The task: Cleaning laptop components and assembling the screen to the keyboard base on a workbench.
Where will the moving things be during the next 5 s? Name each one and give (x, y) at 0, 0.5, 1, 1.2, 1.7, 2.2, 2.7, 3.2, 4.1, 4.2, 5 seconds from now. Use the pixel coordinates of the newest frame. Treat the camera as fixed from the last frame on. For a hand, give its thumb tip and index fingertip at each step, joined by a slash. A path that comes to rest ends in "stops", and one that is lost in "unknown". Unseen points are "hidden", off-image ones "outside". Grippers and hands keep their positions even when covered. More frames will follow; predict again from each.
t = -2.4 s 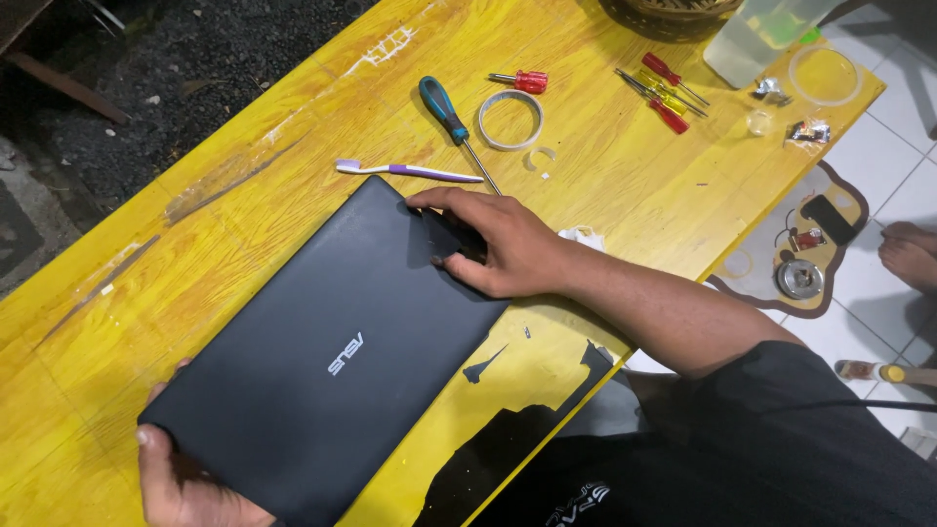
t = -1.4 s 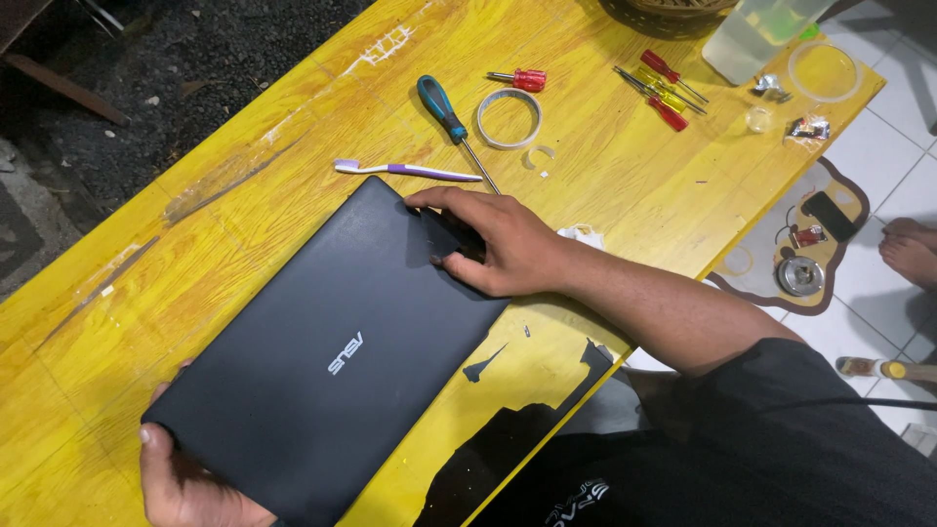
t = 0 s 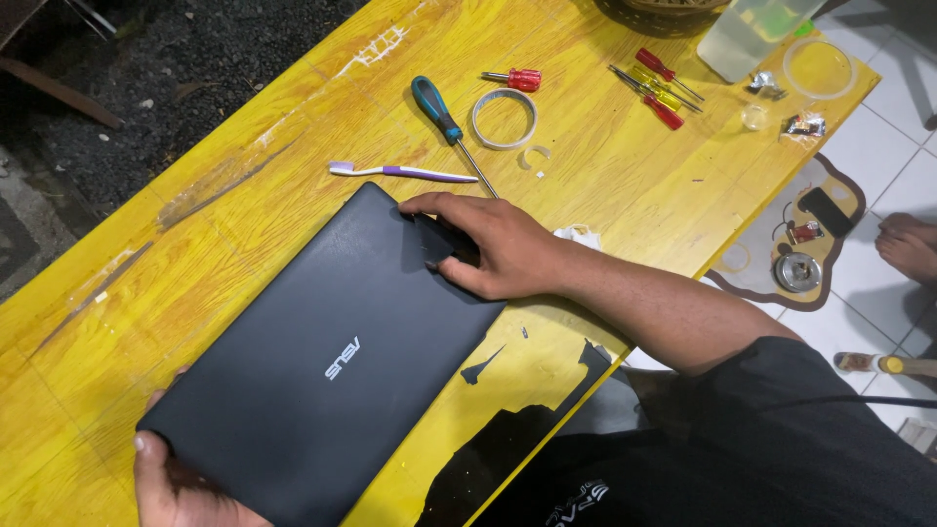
black ASUS laptop screen assembly: (322, 359) (324, 357) (324, 358) (325, 357) (332, 358) (328, 376) (343, 378) (330, 394) (311, 409) (309, 405) (314, 399)
black plastic scraper: (447, 242) (447, 242) (447, 243) (447, 242) (438, 248) (438, 251) (435, 256) (399, 301) (344, 385) (338, 377) (332, 326)
left hand: (146, 434)/(160, 393) (147, 433)/(162, 394) (150, 435)/(166, 393) (147, 432)/(161, 396) (151, 440)/(156, 389) (137, 482)/(128, 396) (196, 415)/(168, 388) (172, 442)/(180, 409) (169, 461)/(183, 437) (166, 458)/(187, 440) (171, 449)/(188, 439)
right hand: (442, 260)/(405, 210) (444, 260)/(406, 210) (444, 260)/(407, 210) (442, 261)/(407, 210) (441, 262)/(403, 222) (442, 266)/(402, 225) (434, 270)/(391, 229) (421, 323)/(362, 288) (293, 368)/(351, 376) (293, 376)/(352, 377) (344, 316)/(285, 306)

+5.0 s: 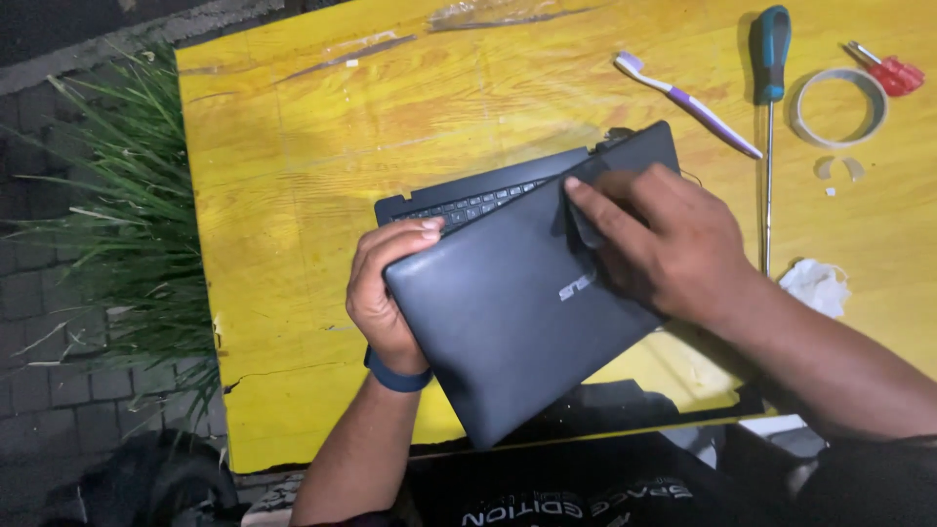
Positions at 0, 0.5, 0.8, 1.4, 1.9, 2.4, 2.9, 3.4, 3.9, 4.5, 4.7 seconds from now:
black ASUS laptop screen assembly: (549, 278) (547, 281) (550, 281) (550, 283) (550, 287) (552, 285) (551, 288) (558, 284) (545, 280) (532, 264) (526, 248)
black plastic scraper: (590, 222) (571, 269) (556, 277) (554, 290) (537, 323) (536, 305) (478, 304) (832, 245) (835, 239) (859, 263) (859, 263)
left hand: (417, 242)/(431, 242) (424, 245)/(435, 245) (423, 244)/(437, 244) (432, 259)/(439, 249) (431, 265)/(439, 252) (431, 265)/(443, 249) (432, 254)/(440, 243) (431, 234)/(436, 214) (416, 234)/(418, 211) (367, 230)/(387, 183) (350, 223)/(356, 177)
right hand: (595, 218)/(575, 179) (550, 235)/(561, 280) (525, 238)/(537, 283) (558, 292)/(528, 251) (536, 316)/(513, 282) (508, 288)/(527, 312) (442, 273)/(484, 313) (836, 214)/(831, 177) (814, 239)/(842, 181) (664, 225)/(666, 180) (668, 197)/(676, 152)

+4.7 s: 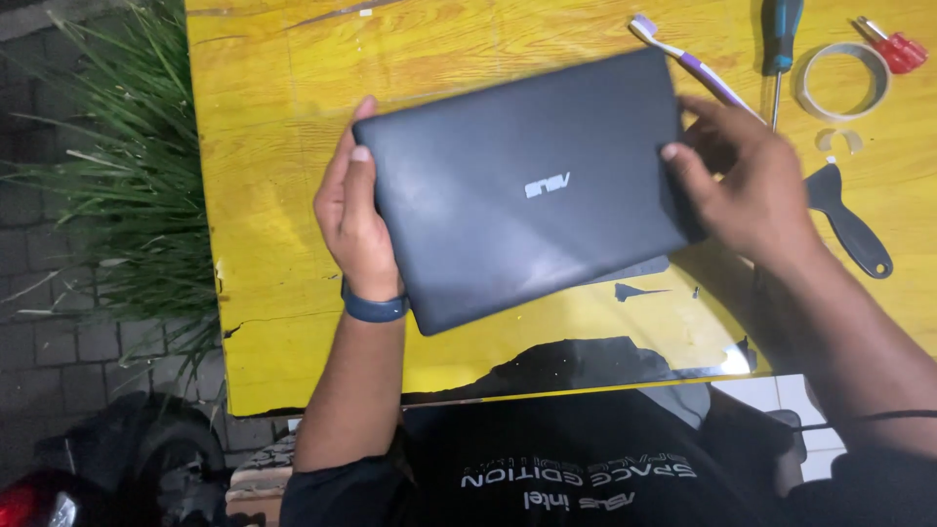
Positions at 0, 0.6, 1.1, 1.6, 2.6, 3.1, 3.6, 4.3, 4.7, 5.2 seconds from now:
black ASUS laptop screen assembly: (530, 190) (576, 125) (531, 130) (533, 156) (525, 193) (525, 197) (526, 187) (544, 163) stops
black laptop keyboard base: (632, 269) (632, 269) (632, 269) (632, 269) (632, 269) (632, 269) (535, 276) (553, 255) stops
left hand: (360, 151)/(366, 108) (327, 210)/(360, 193) (352, 220)/(382, 216) (404, 258)/(409, 252) (426, 305)/(427, 267) (407, 266)/(385, 217) (406, 247)/(384, 194) (416, 185)/(399, 132) (409, 151)/(409, 123) (412, 152)/(409, 121)
right hand: (670, 148)/(680, 104) (735, 149)/(730, 66) (648, 152)/(669, 111) (670, 155)/(658, 131) (638, 191)/(641, 134) (650, 187)/(663, 136) (642, 187)/(656, 135) (661, 167)/(683, 108) (686, 163)/(683, 120) (687, 167)/(683, 125)

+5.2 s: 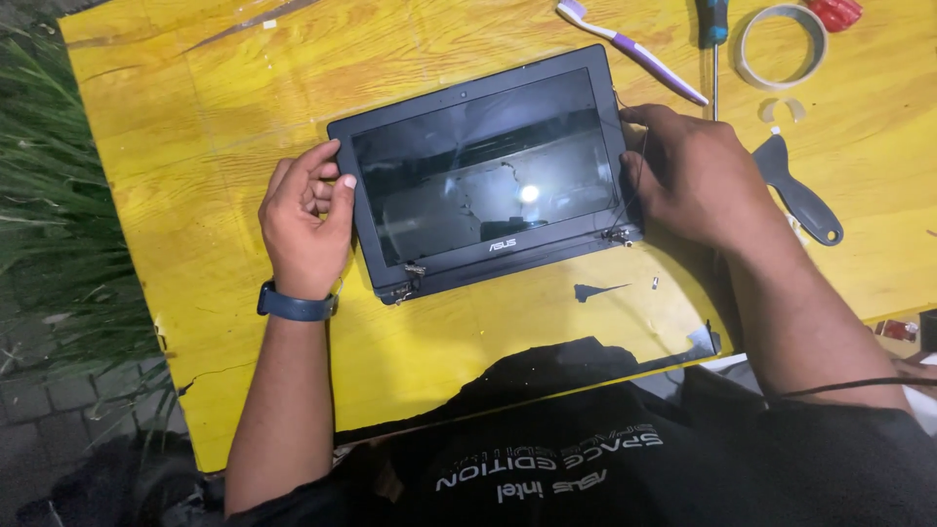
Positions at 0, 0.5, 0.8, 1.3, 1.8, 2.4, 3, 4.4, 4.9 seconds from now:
purple and white toothbrush: (632, 48) (632, 48) (632, 48) (632, 48) (632, 48) (629, 46) (632, 57) (514, 104) (505, 85)
left hand: (345, 179)/(335, 146) (352, 183)/(338, 148) (351, 185)/(340, 148) (352, 183)/(341, 149) (353, 185)/(342, 149) (349, 182)/(345, 156) (351, 175)/(325, 128) stops
right hand: (635, 161)/(626, 115) (637, 168)/(631, 124) (637, 167)/(634, 128) (634, 167)/(635, 129) (638, 170)/(636, 131) (657, 81)/(654, 58) (669, 81)/(648, 58) (554, 142)/(521, 102) (557, 108)/(571, 105)

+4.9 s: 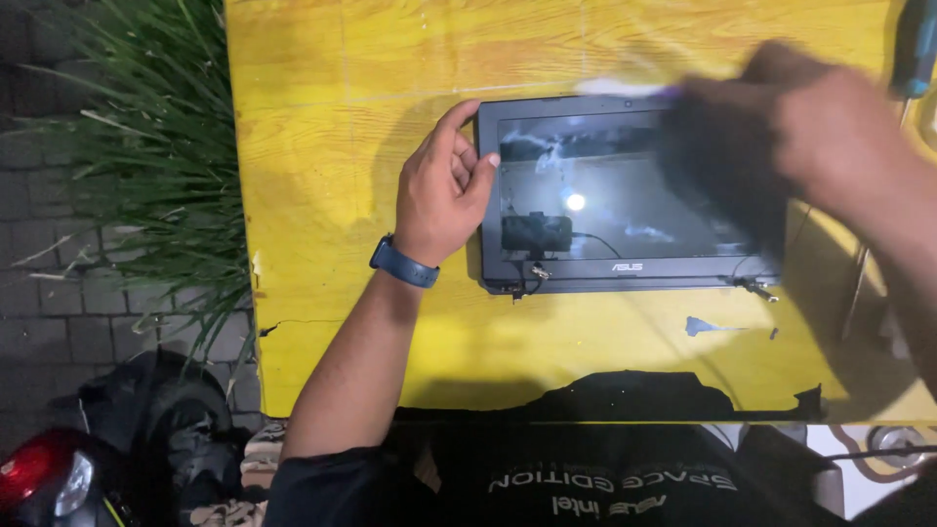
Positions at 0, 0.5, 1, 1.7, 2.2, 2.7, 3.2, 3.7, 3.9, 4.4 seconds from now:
purple and white toothbrush: (666, 91) (565, 122) (855, 61) (809, 113) stops
crumpled white tissue: hidden hidden hidden outside (934, 311) (866, 207) (517, 135) (485, 130) (500, 133) (501, 129)
left hand: (489, 157)/(474, 105) (489, 154)/(475, 105) (496, 149)/(482, 98) (494, 145)/(483, 104) (477, 143)/(461, 107) (471, 134)/(468, 109) (468, 137)/(469, 111) stops
right hand: (724, 127)/(740, 127) (579, 142)/(571, 101) (884, 109)/(895, 49) outside (896, 312)/(930, 273) (844, 197)/(844, 178) (511, 124)/(527, 114) (491, 128)/(496, 108) (505, 130)/(509, 104) (503, 135)/(496, 107)

